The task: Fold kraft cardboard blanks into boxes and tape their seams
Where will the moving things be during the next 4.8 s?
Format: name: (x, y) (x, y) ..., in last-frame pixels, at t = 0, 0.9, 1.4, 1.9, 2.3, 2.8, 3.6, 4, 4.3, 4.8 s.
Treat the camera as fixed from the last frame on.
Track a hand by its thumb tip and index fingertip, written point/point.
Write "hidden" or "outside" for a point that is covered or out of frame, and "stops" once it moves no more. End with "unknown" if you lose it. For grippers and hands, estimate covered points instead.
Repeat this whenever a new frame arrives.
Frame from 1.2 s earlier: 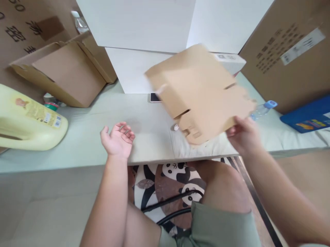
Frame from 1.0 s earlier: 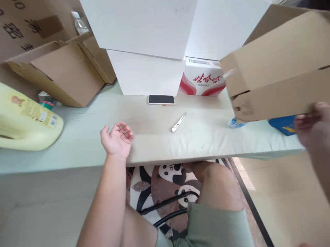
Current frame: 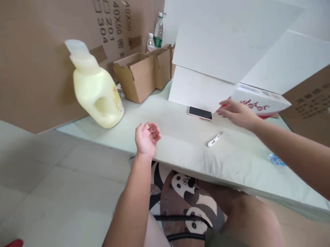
small kraft cardboard box: (137, 78) (161, 107) (197, 137) (207, 139) (201, 140) (188, 119) (193, 140) (192, 141) (192, 140) (202, 143)
left hand: (143, 122)/(153, 127) (122, 130)/(125, 134) (173, 117)/(178, 117) (203, 117)/(195, 118) (192, 119)/(190, 117) (181, 120)/(179, 124) (191, 129)/(181, 119) (195, 129)/(190, 122) (194, 129)/(190, 122) (202, 133)/(198, 126)

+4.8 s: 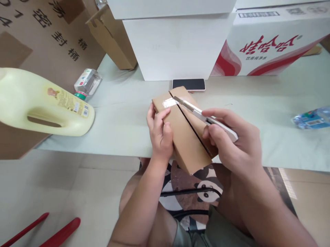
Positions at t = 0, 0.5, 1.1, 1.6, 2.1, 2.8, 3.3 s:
small kraft cardboard box: (185, 130) (178, 127) (169, 117) (174, 114) (177, 114) stops
white utility knife: (206, 119) (191, 128) (211, 116) hidden hidden hidden hidden
left hand: (168, 124)/(169, 111) (165, 123)/(167, 112) (147, 115)/(144, 109) (141, 115)/(139, 113) (128, 116)/(139, 107) (138, 119)/(142, 107) (136, 115)/(144, 116)
right hand: (212, 126)/(201, 119) (196, 139)/(183, 129) (209, 123)/(207, 115) (211, 132)/(199, 120) (200, 133)/(202, 119) (205, 127)/(208, 120) (205, 126)/(210, 120)

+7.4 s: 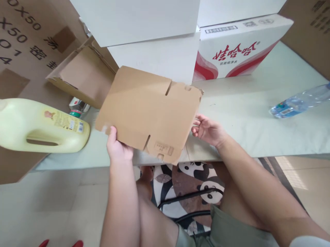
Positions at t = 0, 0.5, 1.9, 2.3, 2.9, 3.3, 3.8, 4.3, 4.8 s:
small kraft cardboard box: (150, 113) (163, 111) hidden hidden hidden hidden hidden hidden hidden
small kraft cardboard box: (81, 77) (81, 77) (81, 77) (81, 77) (89, 93) (151, 141) (157, 130) (164, 131) (166, 135)
left hand: (112, 125)/(119, 122) (99, 132)/(126, 125) (82, 143)/(98, 146) (96, 147)/(94, 164) (85, 153)/(84, 170) (77, 148)/(88, 142) (98, 132)/(121, 136) (115, 126)/(130, 134) (130, 122)/(130, 115)
right hand: (200, 125)/(193, 117) (214, 122)/(208, 125) (209, 81)/(208, 78) (102, 122)/(96, 119) (89, 108)/(90, 114) (162, 145)/(174, 159) (184, 123)/(193, 125) (187, 124)/(189, 117) (195, 134)/(184, 133)

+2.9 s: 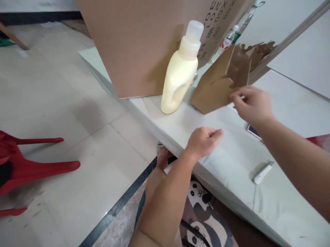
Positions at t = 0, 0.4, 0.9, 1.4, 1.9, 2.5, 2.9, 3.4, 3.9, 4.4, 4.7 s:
small kraft cardboard box: (221, 81) (263, 164) (267, 159) (265, 162) (265, 167) (260, 166) (232, 140) (252, 138) (255, 144) (261, 149) (269, 153)
left hand: (222, 129)/(205, 139) (244, 127)/(238, 126) (268, 130)/(255, 141) (274, 135)/(256, 144) (264, 136)/(260, 129) (251, 136)/(263, 138) (231, 121)/(233, 118) (245, 127)/(241, 132) (238, 133)/(233, 142) (250, 145)/(241, 139) (280, 159)/(271, 137)
right hand: (236, 97)/(231, 101) outside outside (321, 185)/(329, 182) outside/(327, 194) outside/(322, 191) (311, 181)/(286, 168) (310, 192)/(302, 165) (316, 195)/(317, 171) (326, 195)/(306, 169) (322, 195)/(300, 167)

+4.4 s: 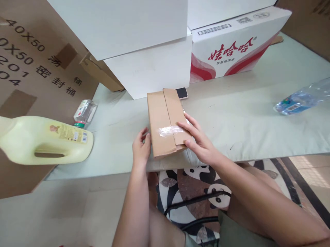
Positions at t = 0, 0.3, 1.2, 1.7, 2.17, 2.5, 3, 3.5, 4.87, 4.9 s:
small kraft cardboard box: (166, 122) (164, 125) (160, 126) stops
white utility knife: (182, 116) (182, 116) (182, 116) (187, 116) (191, 119) (194, 122) (191, 121) (187, 120) (186, 124) (186, 124)
left hand: (150, 132)/(148, 128) (146, 141)/(142, 121) (138, 142)/(144, 128) stops
right hand: (184, 140)/(175, 124) (182, 143)/(172, 126) (190, 127)/(181, 119) (184, 135)/(185, 124) (188, 133)/(186, 128) (188, 134)/(189, 129) (189, 130)/(191, 128) (190, 129)/(186, 123) (188, 130)/(184, 127) (188, 131)/(184, 127)

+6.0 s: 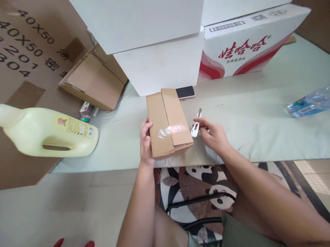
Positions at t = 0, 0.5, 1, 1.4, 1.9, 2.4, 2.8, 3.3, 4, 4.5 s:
small kraft cardboard box: (169, 123) (169, 124) (166, 124) (168, 124) (173, 120) (172, 121) (172, 120) (174, 120) stops
white utility knife: (196, 123) (201, 124) (207, 123) (225, 127) (212, 150) (216, 154) (211, 155) (210, 150) (226, 145) (225, 149)
left hand: (146, 137)/(152, 125) (146, 137)/(152, 124) (143, 138)/(149, 125) (145, 136)/(150, 125) (157, 134)/(163, 121) (158, 134)/(165, 121) (158, 134)/(164, 121) (160, 133)/(167, 121) (164, 132)/(171, 120) (164, 131)/(171, 120)
right hand: (202, 129)/(192, 122) (195, 127)/(193, 124) (204, 121)/(200, 116) (218, 122)/(212, 121) (205, 146)/(185, 144) (189, 148)/(186, 150) (187, 149)/(183, 152) (185, 145)/(182, 147) (204, 135)/(198, 141) (201, 140)/(195, 144)

